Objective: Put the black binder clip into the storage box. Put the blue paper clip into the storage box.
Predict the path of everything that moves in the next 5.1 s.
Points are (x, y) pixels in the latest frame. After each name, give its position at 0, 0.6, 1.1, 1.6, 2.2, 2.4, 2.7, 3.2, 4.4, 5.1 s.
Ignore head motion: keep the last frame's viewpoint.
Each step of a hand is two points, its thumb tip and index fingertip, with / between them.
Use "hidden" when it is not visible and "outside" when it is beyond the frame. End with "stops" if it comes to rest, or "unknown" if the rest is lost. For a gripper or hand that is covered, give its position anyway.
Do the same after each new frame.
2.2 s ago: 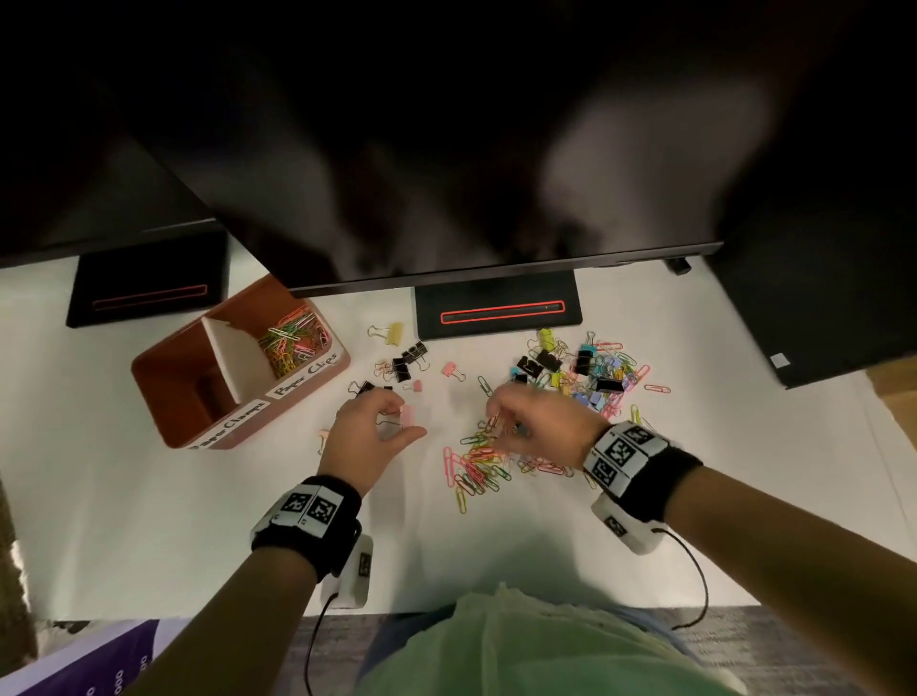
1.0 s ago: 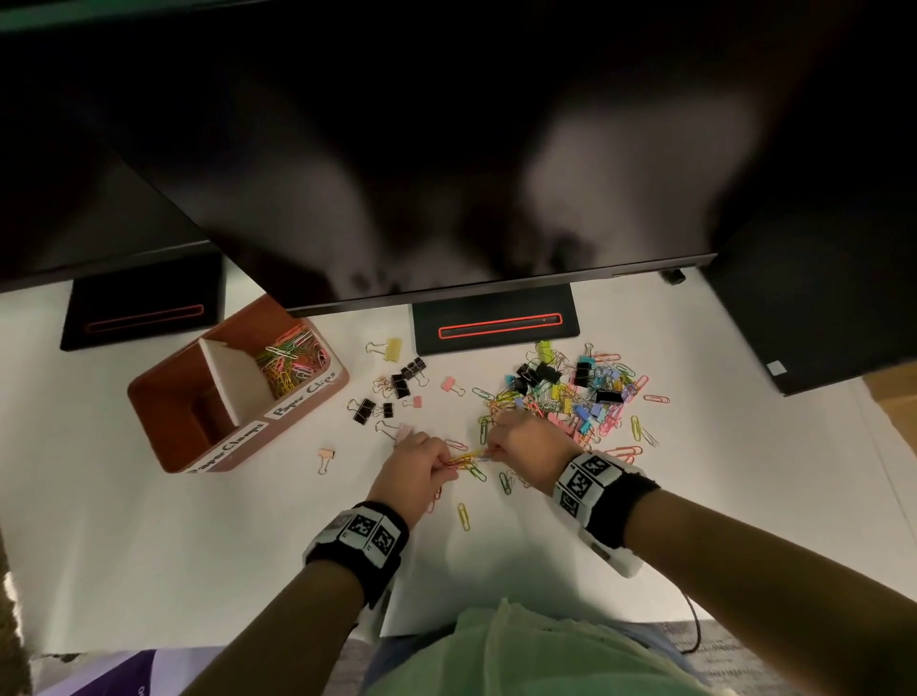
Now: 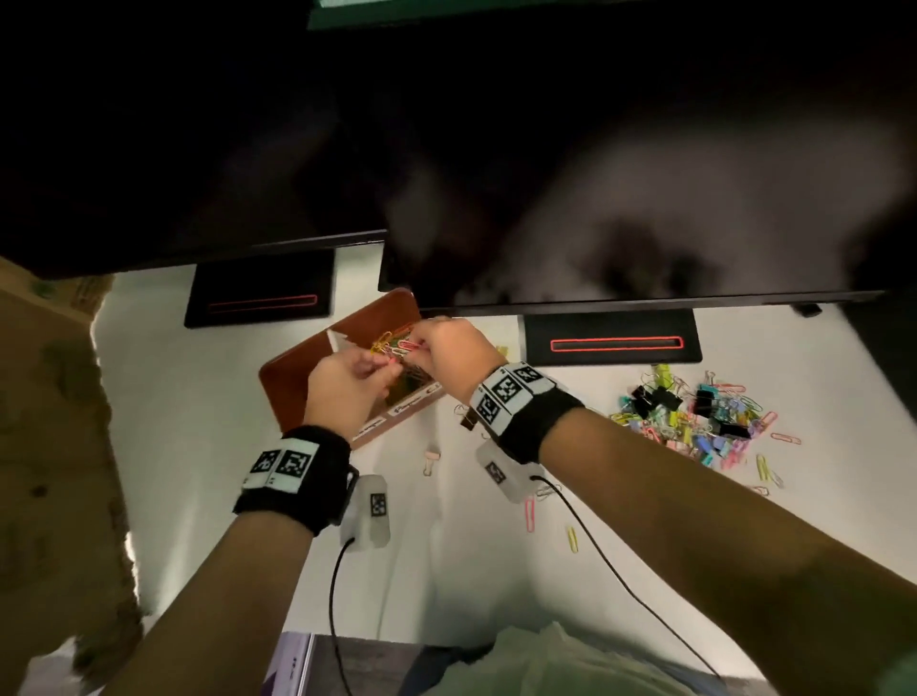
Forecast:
pink paper clip: (530, 514) (530, 514) (519, 487) (504, 447) (505, 448) (507, 444) hidden hidden hidden hidden
yellow paper clip: hidden (562, 454) (556, 438) (544, 444) (565, 427) (577, 431) (579, 461) (574, 456) (605, 509) (600, 510)
left hand: (398, 365)/(389, 362) (522, 484)/(511, 464) (522, 494)/(519, 486) (501, 460)/(507, 441) (511, 451)/(500, 450) (507, 444)/(504, 441) (562, 499)/(554, 498) (552, 480)/(553, 474) (563, 513)/(565, 512) (575, 473)/(573, 470)
right hand: (406, 353)/(411, 342) (574, 438)/(567, 408) (559, 456)/(547, 416) (563, 444)/(555, 430) (587, 422)/(573, 410) (595, 431)/(577, 413) (589, 465)/(585, 434) (588, 450)/(584, 450) (626, 501)/(620, 506) (615, 504)/(611, 502)

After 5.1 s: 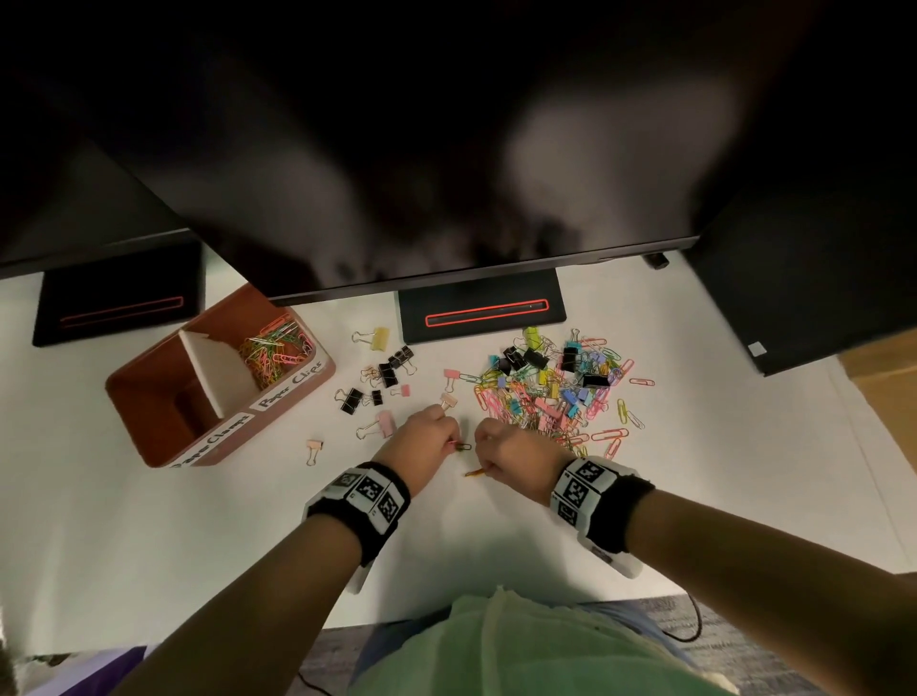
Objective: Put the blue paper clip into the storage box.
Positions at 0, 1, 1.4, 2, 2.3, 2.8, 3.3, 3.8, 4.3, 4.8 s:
green paper clip: (461, 446) (262, 334) hidden hidden hidden hidden hidden hidden hidden hidden
yellow paper clip: (474, 472) (310, 354) hidden hidden hidden hidden hidden hidden hidden hidden
black binder clip: hidden hidden hidden (514, 362) (512, 365) (445, 361) (434, 365) (422, 369) stops
large black binder clip: (595, 380) (595, 380) (595, 380) (604, 373) (609, 369) (617, 363) (632, 349) hidden hidden hidden
bunch of green paper clips: hidden hidden hidden hidden hidden hidden hidden hidden (475, 381) (508, 382)
left hand: (452, 441)/(454, 439) (258, 346)/(255, 343) (239, 357)/(250, 327) (502, 385)/(519, 354) (513, 371)/(520, 359) (438, 358)/(448, 353) (484, 383)/(495, 365) (495, 388)/(494, 370) (464, 385)/(474, 374) (502, 387)/(507, 374)
right hand: (488, 464)/(487, 463) (330, 355)/(326, 358) (269, 362)/(271, 348) (565, 379)/(555, 345) (552, 386)/(546, 360) (596, 362)/(592, 348) (620, 346)/(604, 325) (594, 359)/(586, 354) (603, 360)/(588, 355) (559, 374)/(537, 371)

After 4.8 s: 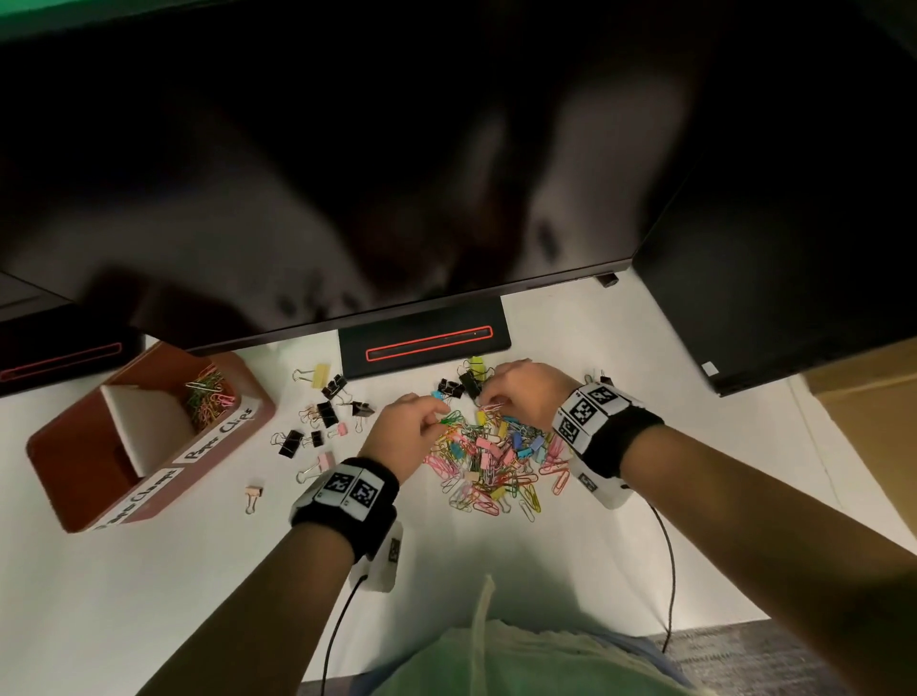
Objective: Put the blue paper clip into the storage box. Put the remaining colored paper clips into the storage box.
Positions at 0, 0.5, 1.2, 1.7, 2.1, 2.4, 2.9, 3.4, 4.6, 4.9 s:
bunch of green paper clips: (449, 418) (445, 423) (415, 420) (324, 427) (156, 403) (155, 404) hidden hidden hidden hidden
small bunch of pink paper clips: (519, 399) (513, 413) (476, 423) (450, 430) (225, 385) hidden hidden hidden hidden hidden
black binder clip: hidden hidden (451, 385) (451, 385) (451, 385) (451, 385) (451, 385) (450, 398) (415, 378) (415, 378)
black binder clip: hidden hidden hidden hidden hidden (418, 399) (446, 394) (469, 389) hidden hidden
left hand: (442, 423)/(448, 409) (441, 424)/(444, 417) (411, 423)/(414, 414) (328, 432)/(328, 423) (166, 412)/(164, 406) (131, 411)/(142, 387) (335, 442)/(343, 417) (440, 414)/(442, 373) (400, 434)/(394, 416) (400, 420)/(401, 412)
right hand: (500, 407)/(479, 403) (518, 412)/(511, 408) (469, 435)/(460, 413) (456, 428)/(447, 423) (226, 392)/(222, 388) (162, 389)/(155, 367) (451, 388)/(446, 358) (463, 401)/(453, 390) (511, 392)/(502, 392) (500, 395)/(494, 393)

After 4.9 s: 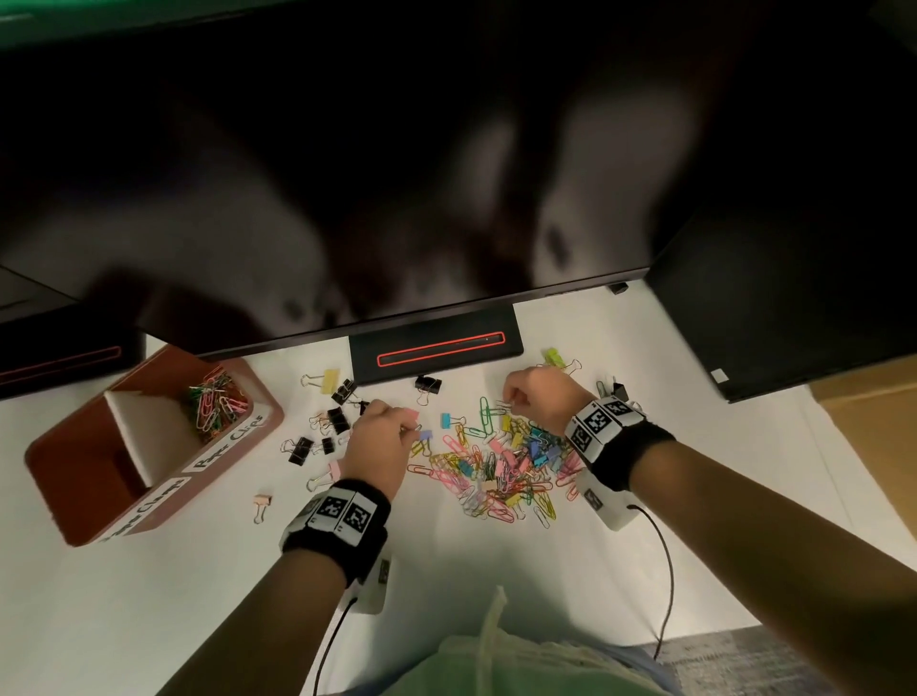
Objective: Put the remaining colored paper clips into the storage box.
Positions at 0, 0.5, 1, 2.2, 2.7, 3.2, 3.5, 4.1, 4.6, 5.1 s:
small bunch of mixed paper clips: hidden (486, 414) (488, 422) (450, 432) (454, 433) (460, 431) (443, 427) (404, 416) (366, 406) (163, 404)
pink paper clips: hidden hidden hidden hidden hidden (452, 487) (442, 470) (438, 473) (324, 449) (153, 424)
left hand: (413, 427)/(413, 419) (410, 432)/(412, 423) (408, 446)/(415, 432) (370, 511)/(375, 497) (372, 504)/(373, 507) (440, 491)/(455, 479) (435, 475)/(439, 459) (423, 477)/(424, 470) (314, 462)/(316, 460) (167, 440)/(156, 406)
right hand: (514, 401)/(507, 400) (485, 427)/(473, 401) (496, 424)/(473, 417) (444, 434)/(439, 427) (451, 438)/(450, 426) (470, 436)/(452, 420) (466, 432)/(459, 428) (466, 438)/(459, 435) (371, 407)/(363, 403) (166, 412)/(151, 379)

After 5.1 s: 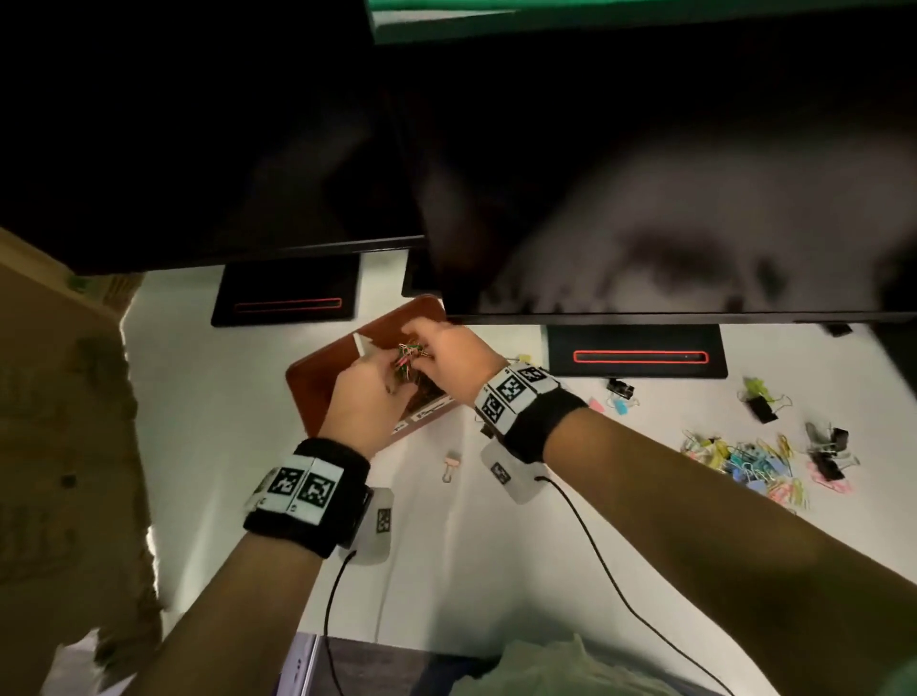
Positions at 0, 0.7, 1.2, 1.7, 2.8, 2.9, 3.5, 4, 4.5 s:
black binder clip: (761, 409) (757, 405) (776, 400) hidden (786, 390) stops
yellow paper clip: (604, 474) (604, 474) (604, 474) (604, 474) (605, 472) (604, 475) hidden hidden (639, 455)
left hand: (412, 384)/(402, 352) (639, 439)/(639, 411) (647, 437)/(640, 430) (601, 429)/(607, 424) (600, 473)/(601, 471) (597, 477)/(602, 474) (610, 483)/(609, 483) (649, 467)/(646, 471) (637, 456)/(633, 453)
right hand: (416, 359)/(403, 328) (767, 414)/(766, 378) (784, 412)/(772, 371) (765, 403)/(756, 370) (657, 416)/(638, 402) (662, 422)/(647, 415) (706, 435)/(692, 437) (708, 448)/(691, 444) (708, 437)/(694, 437)

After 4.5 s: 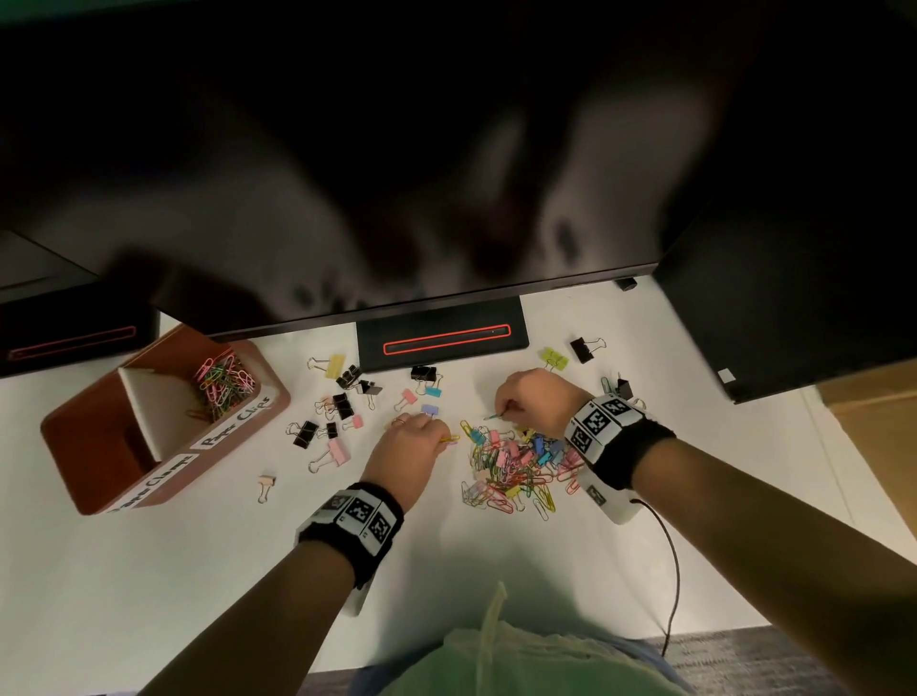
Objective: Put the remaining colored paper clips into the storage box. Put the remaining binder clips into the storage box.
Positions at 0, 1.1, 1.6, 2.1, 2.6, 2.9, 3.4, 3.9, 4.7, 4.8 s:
left hand: (445, 439)/(446, 437) (189, 420)/(198, 401) (332, 446)/(325, 407) (327, 428)/(317, 404) (302, 431)/(314, 430) (302, 423)/(315, 424) (313, 421)/(321, 419) (338, 397)/(348, 398) (476, 450)/(478, 439) (470, 449)/(477, 436)
right hand: (506, 410)/(498, 411) (255, 392)/(248, 382) (450, 452)/(455, 416) (469, 435)/(463, 421) (478, 383)/(473, 375) (460, 412)/(460, 391) (461, 420)/(457, 424) (543, 430)/(533, 422) (529, 490)/(509, 461) (524, 484)/(508, 463)

